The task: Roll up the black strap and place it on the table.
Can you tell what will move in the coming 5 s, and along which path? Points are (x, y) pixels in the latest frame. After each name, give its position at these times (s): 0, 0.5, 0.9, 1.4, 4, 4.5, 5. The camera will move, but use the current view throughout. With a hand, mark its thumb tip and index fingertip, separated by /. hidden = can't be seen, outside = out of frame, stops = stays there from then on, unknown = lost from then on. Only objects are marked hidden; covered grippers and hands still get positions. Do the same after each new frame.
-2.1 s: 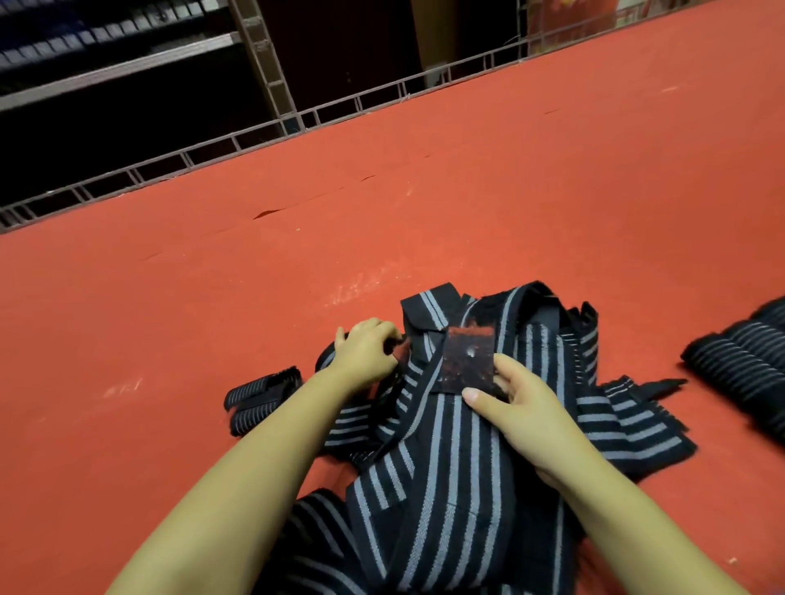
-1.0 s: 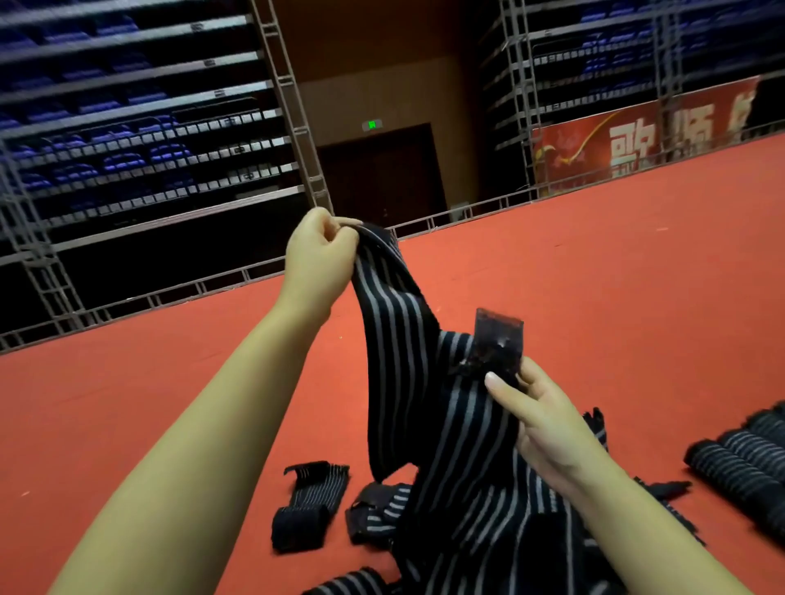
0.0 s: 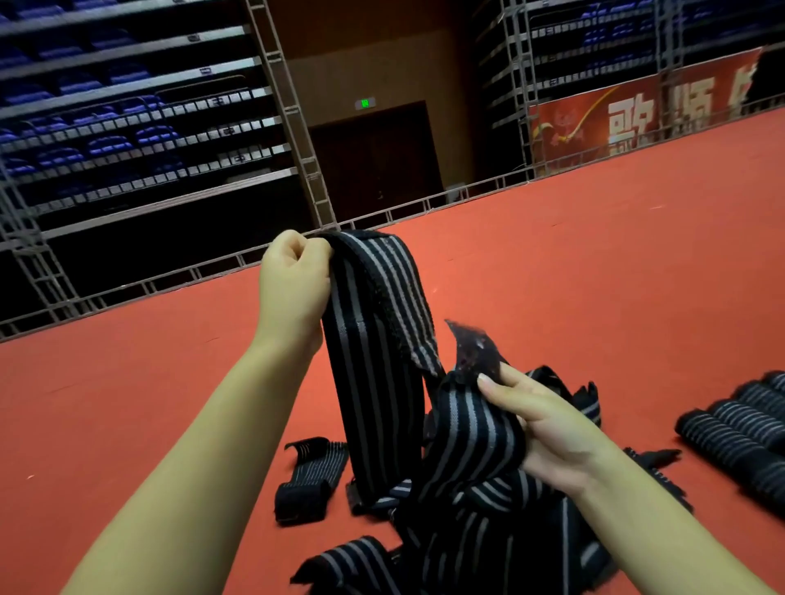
black strap with grey stripes and worn tab: (472, 448) (497, 461) (507, 481) (530, 484) (481, 551) (492, 554) (493, 555)
black strap with grey stripes: (374, 356) (426, 506) (426, 516) (412, 495) (482, 554) (499, 552) (499, 554)
left hand: (322, 250)/(308, 261) (390, 400)/(418, 368) (481, 437)/(482, 393) (409, 434)/(404, 446) unknown
right hand: (474, 384)/(445, 364) (501, 388)/(465, 363) (487, 419)/(457, 401) (526, 401)/(515, 390) (465, 421)/(459, 429) (473, 424)/(471, 428) (466, 429)/(469, 435)

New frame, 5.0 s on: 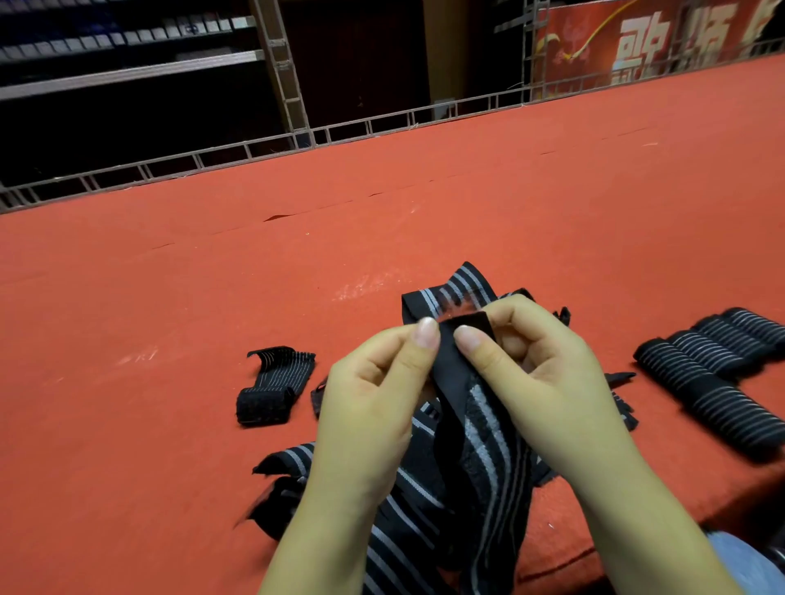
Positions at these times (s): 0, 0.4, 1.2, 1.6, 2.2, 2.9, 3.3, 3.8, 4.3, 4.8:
black strap with grey stripes and worn tab: (472, 460) (473, 458) (420, 396) (396, 356) (415, 368) (421, 341) (428, 329) (403, 383) (410, 411) (378, 401)
black strap with grey stripes: (488, 460) (460, 465) (418, 383) (392, 343) (412, 361) (421, 329) (434, 310) (409, 365) (440, 392) (458, 367)
left hand: (437, 321)/(466, 331) (431, 325)/(452, 340) (407, 312)/(364, 244) (367, 207)/(349, 158) (396, 283)/(333, 201) (414, 336)/(368, 252) (403, 340)/(362, 266) (350, 312)/(321, 268) (400, 344)/(358, 286) (354, 354)/(297, 268)
right hand: (455, 333)/(457, 341) (456, 325)/(474, 342) (462, 221)/(481, 197) (408, 335)/(406, 235) (403, 265)/(377, 233) (425, 245)/(417, 218) (447, 247)/(440, 220) (418, 336)/(409, 326) (438, 329)/(453, 325) (455, 290)/(461, 287)

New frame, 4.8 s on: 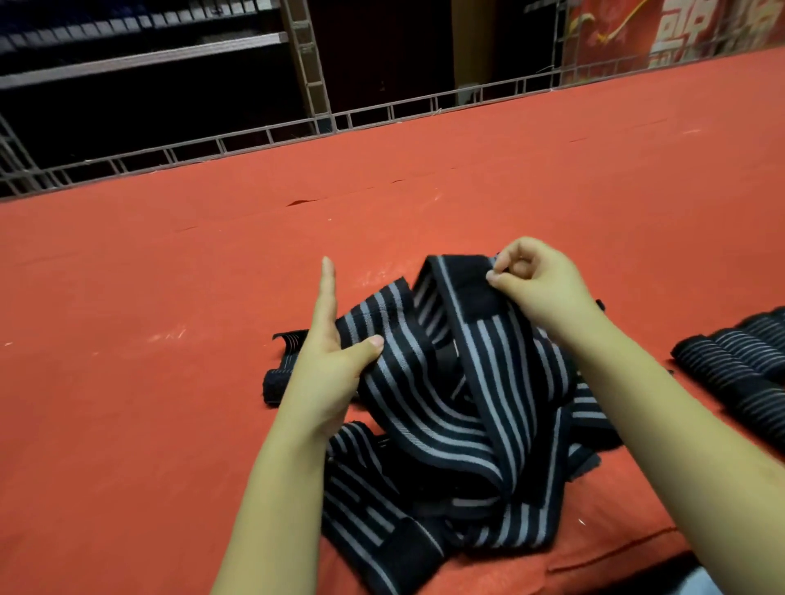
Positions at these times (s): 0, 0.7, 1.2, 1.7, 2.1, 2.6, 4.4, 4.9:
black strap with grey stripes and worn tab: (411, 386) (368, 395) (430, 381) (463, 397) (460, 408) (461, 401) (460, 402) (525, 375)
black strap with grey stripes: (491, 356) (512, 321) (543, 287) stops
black strap with grey stripes and end loop: (372, 509) (372, 509) (372, 509) (372, 509) (352, 498) (277, 379) (430, 394) (472, 401)
left hand: (387, 338)/(334, 250) (349, 357)/(322, 277) (411, 399)/(415, 313) (307, 421)/(281, 399) (322, 428)/(329, 428) (251, 326)/(262, 307) (439, 327)/(420, 270) (282, 373)/(291, 359)
right hand: (490, 277)/(497, 275) (488, 260)/(489, 245) (435, 279)/(434, 285) (475, 329)/(469, 309) (468, 340)/(462, 323) (473, 339)/(464, 321) (416, 367)/(438, 352) (514, 276)/(539, 292)

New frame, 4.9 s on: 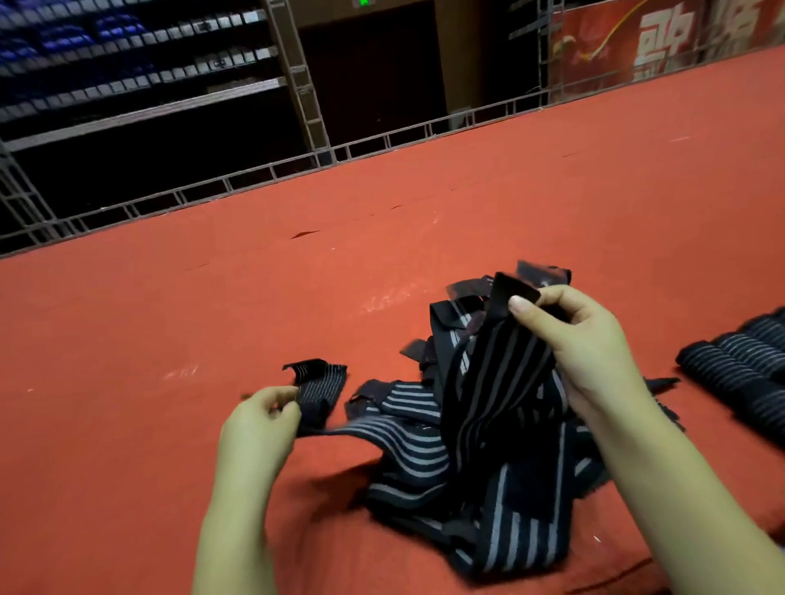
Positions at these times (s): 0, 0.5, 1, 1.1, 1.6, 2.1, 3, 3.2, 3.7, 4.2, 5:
black strap with grey stripes and worn tab: (521, 393) (473, 404) (461, 457) (463, 453) (459, 450) (422, 399) (473, 483) (477, 482) (472, 478) (443, 367) (419, 337)
black strap with grey stripes and end loop: (448, 423) (420, 429) (442, 470) (448, 467) (454, 462) (461, 467) (468, 487) (476, 487) (467, 487) (438, 363) (413, 321)
left hand: (291, 404)/(299, 390) (399, 338)/(411, 338) (427, 342)/(427, 345) (415, 334)/(413, 342) (411, 338)/(427, 338) (398, 348)/(395, 335) (440, 362)/(460, 356) (422, 352)/(458, 350) (456, 352)/(438, 377) (441, 366)/(420, 318) (372, 146)/(346, 157)
right hand: (504, 299)/(528, 312) (469, 338)/(462, 329) (444, 368)/(454, 345) (456, 371)/(444, 366) (455, 362)/(464, 379) (481, 358)/(481, 350) (463, 358)/(468, 359) (457, 361)/(469, 361) (456, 345)/(476, 328) (458, 235)/(471, 225) (406, 227)/(382, 217)

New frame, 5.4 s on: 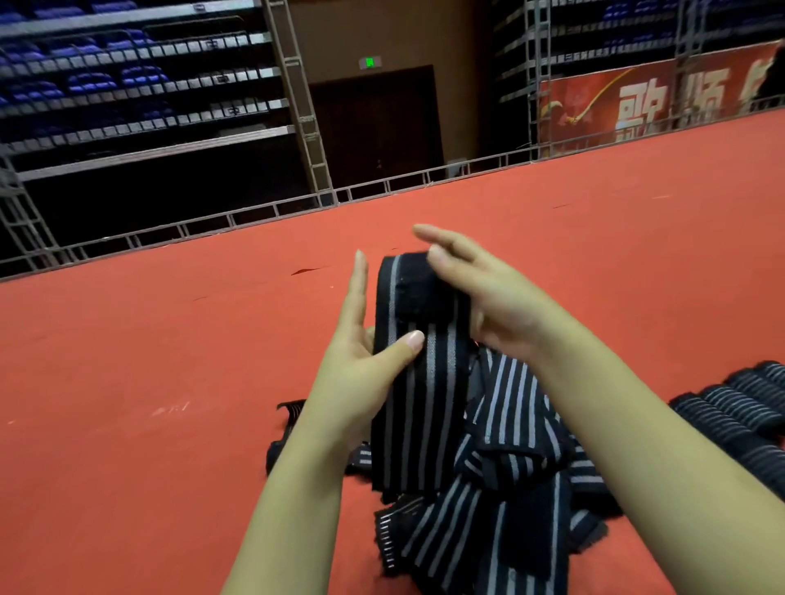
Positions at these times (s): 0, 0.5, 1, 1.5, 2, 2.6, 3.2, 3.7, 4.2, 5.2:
black strap with grey stripes and worn tab: (423, 368) (440, 383) (442, 381) (416, 414) (469, 479) (446, 532) (456, 551) (480, 545) (472, 527) (481, 488)
black strap with grey stripes and end loop: (421, 362) (440, 370) (442, 366) (414, 408) (466, 479) (446, 532) (456, 551) (480, 545) (472, 527) (481, 495)
left hand: (417, 335)/(362, 245) (428, 415)/(384, 328) (444, 491)/(448, 460) (361, 324)/(361, 302) (439, 443)/(418, 361) (424, 391)/(429, 389) (439, 371)/(418, 426) (433, 396)/(409, 454) (451, 424)/(452, 393) (468, 445)/(448, 395)
right hand: (424, 258)/(409, 236) (457, 268)/(452, 242) (455, 278)/(449, 249) (441, 424)/(424, 426) (459, 367)/(494, 375) (448, 430)/(452, 411) (435, 421)/(489, 443) (448, 435)/(443, 452) (470, 418)/(443, 393) (470, 435)/(475, 409)

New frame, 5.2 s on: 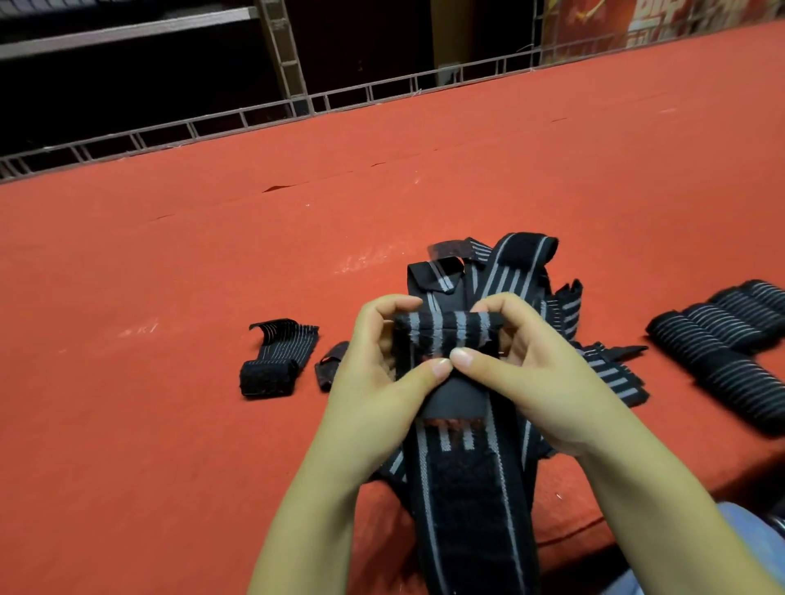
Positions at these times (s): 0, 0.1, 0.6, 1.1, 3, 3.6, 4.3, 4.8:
black strap with grey stripes and worn tab: (460, 405) (463, 399) (463, 374) (453, 379) (453, 366) (447, 367) (468, 348) (455, 360)
black strap with grey stripes and end loop: (460, 411) (463, 405) (460, 386) (453, 392) (454, 385) (450, 386) (465, 367) (456, 379)
left hand: (448, 361)/(428, 308) (460, 352)/(426, 308) (470, 385)/(448, 310) (448, 333)/(441, 304) (444, 363)/(430, 275) (448, 361)/(433, 305) (444, 337)/(435, 303) (444, 358)/(434, 287)
right hand: (451, 351)/(459, 323) (455, 342)/(470, 316) (466, 337)/(463, 298) (458, 370)/(451, 344) (494, 363)/(464, 284) (455, 380)/(442, 287) (468, 367)/(480, 317) (520, 326)/(459, 295)

